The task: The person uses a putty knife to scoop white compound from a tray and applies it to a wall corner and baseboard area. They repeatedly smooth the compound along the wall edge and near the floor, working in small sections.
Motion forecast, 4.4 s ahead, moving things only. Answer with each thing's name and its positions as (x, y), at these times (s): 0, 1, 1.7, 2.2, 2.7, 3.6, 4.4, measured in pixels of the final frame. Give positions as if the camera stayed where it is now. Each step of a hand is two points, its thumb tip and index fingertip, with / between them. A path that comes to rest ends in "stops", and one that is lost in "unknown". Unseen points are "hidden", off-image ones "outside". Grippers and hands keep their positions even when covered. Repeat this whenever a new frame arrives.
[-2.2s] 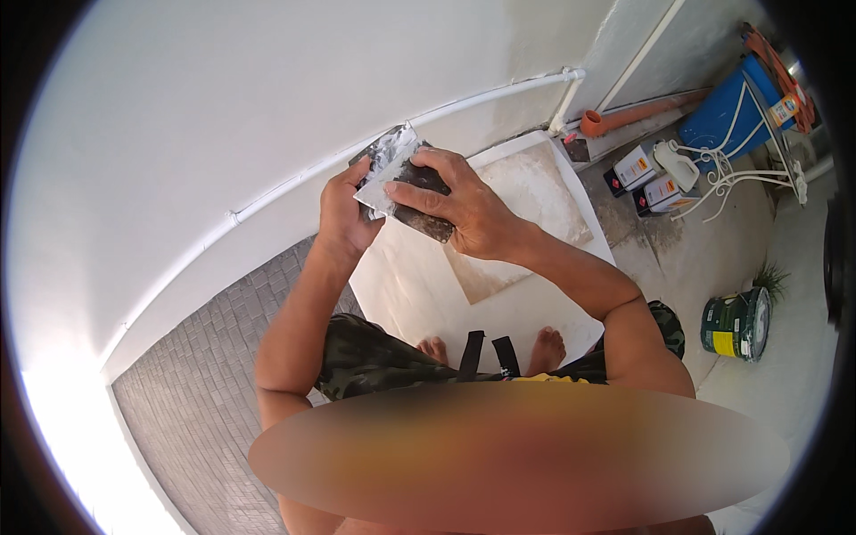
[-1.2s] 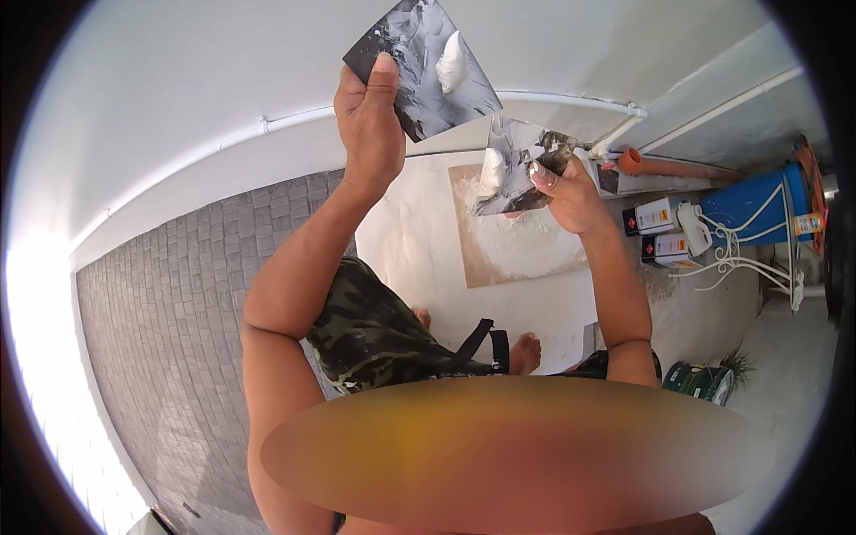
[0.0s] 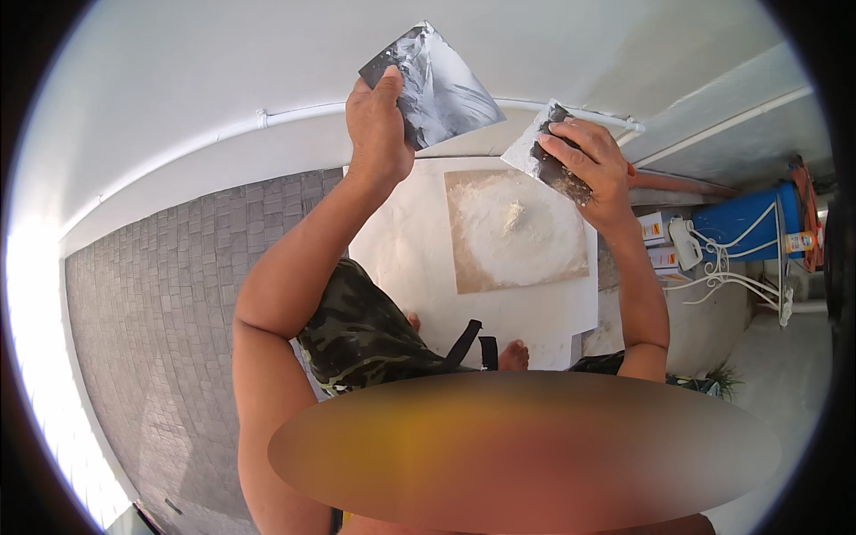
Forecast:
wide metal scraper plate with white compound: (431, 87) (479, 141) (496, 163) (494, 162) (499, 160) (493, 165) (467, 117)
dark-handled putty knife blade: (551, 154) (602, 139) (594, 101) (586, 116) (600, 107) (627, 90) (607, 148)
left hand: (396, 68)/(409, 62) (469, 112)/(471, 104) (493, 130)/(492, 126) (489, 132)/(489, 128) (499, 131)/(500, 125) (493, 135)/(495, 132) (444, 90)/(465, 90)
right hand: (551, 170)/(545, 139) (608, 143)/(607, 129) (611, 96)/(603, 94) (598, 112)/(597, 109) (676, 55)/(659, 51) (639, 81)/(636, 82) (611, 141)/(607, 138)

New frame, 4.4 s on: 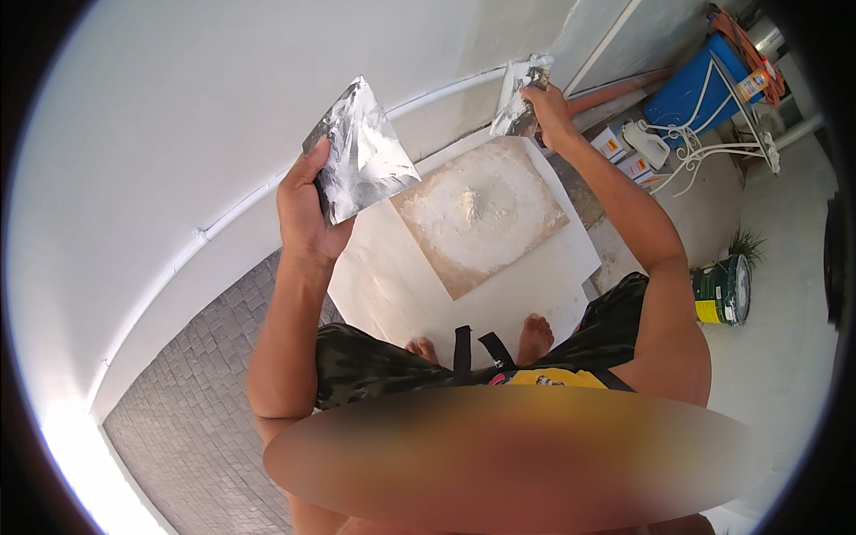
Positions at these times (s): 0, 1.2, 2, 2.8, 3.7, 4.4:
wide metal scraper plate with white compound: (358, 151) (390, 172) (393, 177) (392, 176) (341, 144) (373, 167)
dark-handled putty knife blade: (520, 98) (554, 66) hidden (507, 53) (458, 147) (501, 44)
left hand: (324, 140)/(345, 127) (351, 151)/(367, 146) (354, 154)/(370, 148) (354, 148)/(369, 147) (306, 137)/(329, 121) (326, 148)/(347, 141)
right hand: (519, 90)/(516, 88) (568, 54)/(562, 51) outside (511, 37)/(509, 38) (478, 153)/(459, 134) (508, 30)/(505, 30)

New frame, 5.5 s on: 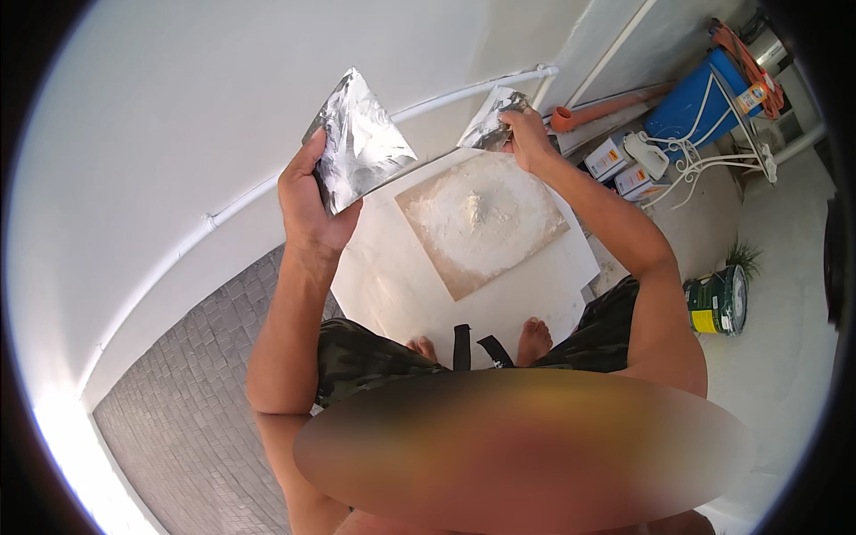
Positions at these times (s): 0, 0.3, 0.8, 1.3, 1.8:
wide metal scraper plate with white compound: (356, 142) (384, 143) (378, 138) (353, 93) outside
dark-handled putty knife blade: (494, 120) (490, 81) (512, 12) (513, 93) (494, 80)
left hand: (319, 132)/(342, 117) (335, 130)/(359, 117) (341, 129)/(362, 116) (321, 62)/(354, 55) unknown
right hand: (499, 117)/(493, 109) (498, 64)/(496, 63) (539, 6)/outside (515, 96)/(513, 91) (499, 64)/(498, 65)

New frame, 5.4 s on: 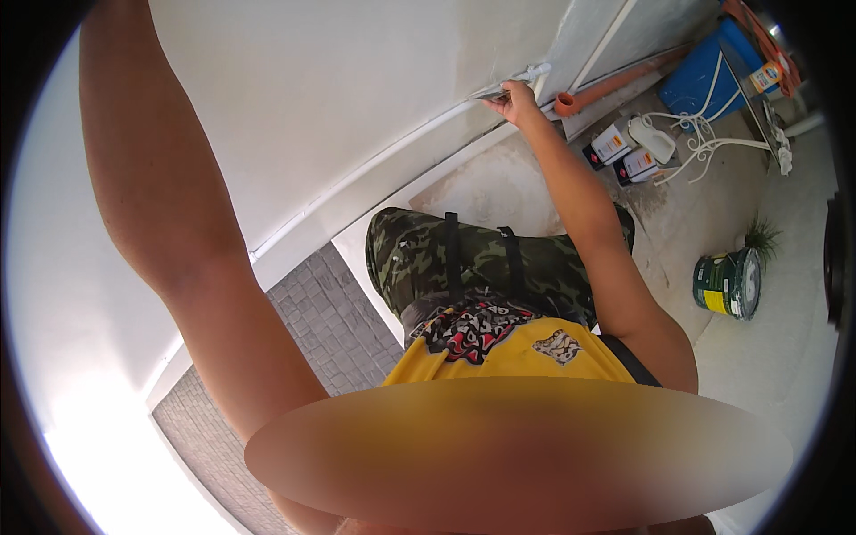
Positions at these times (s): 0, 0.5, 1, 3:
dark-handled putty knife blade: (495, 95) (496, 1) (522, 134) (530, 33)
right hand: (500, 82)/(497, 80) outside (527, 167)/(519, 123) (530, 30)/(528, 25)

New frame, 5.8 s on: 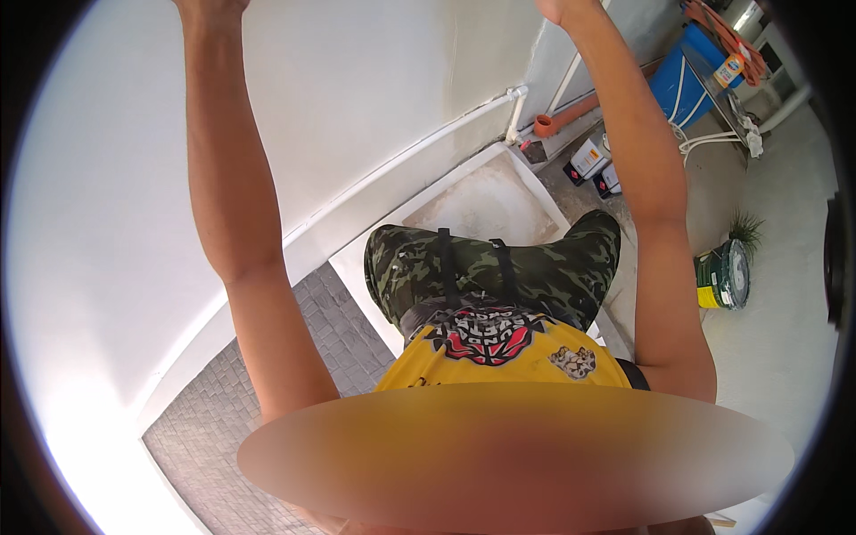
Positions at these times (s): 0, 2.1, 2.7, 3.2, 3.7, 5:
dark-handled putty knife blade: hidden hidden (477, 122) (474, 78) hidden (458, 93)
right hand: outside outside (482, 114)/(482, 111) (475, 61)/(475, 59) outside (449, 85)/(460, 80)

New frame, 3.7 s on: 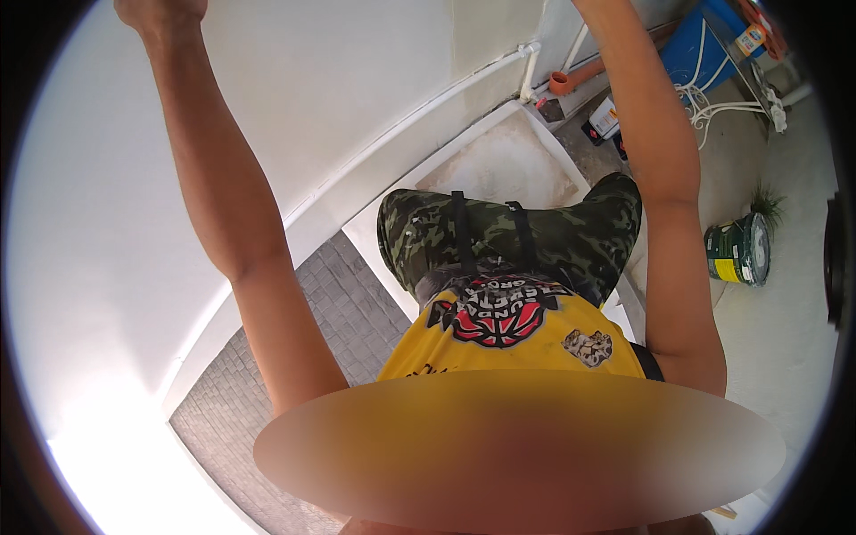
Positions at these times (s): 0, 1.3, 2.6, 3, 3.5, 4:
wide metal scraper plate with white compound: hidden (451, 236) (442, 238) (433, 239) (441, 237) (441, 237)
dark-handled putty knife blade: hidden (464, 50) (458, 48) (492, 57) (480, 77) outside
right hand: outside (454, 43)/(465, 37) (458, 31)/(458, 31) (494, 45)/(489, 44) (485, 62)/(483, 63) outside

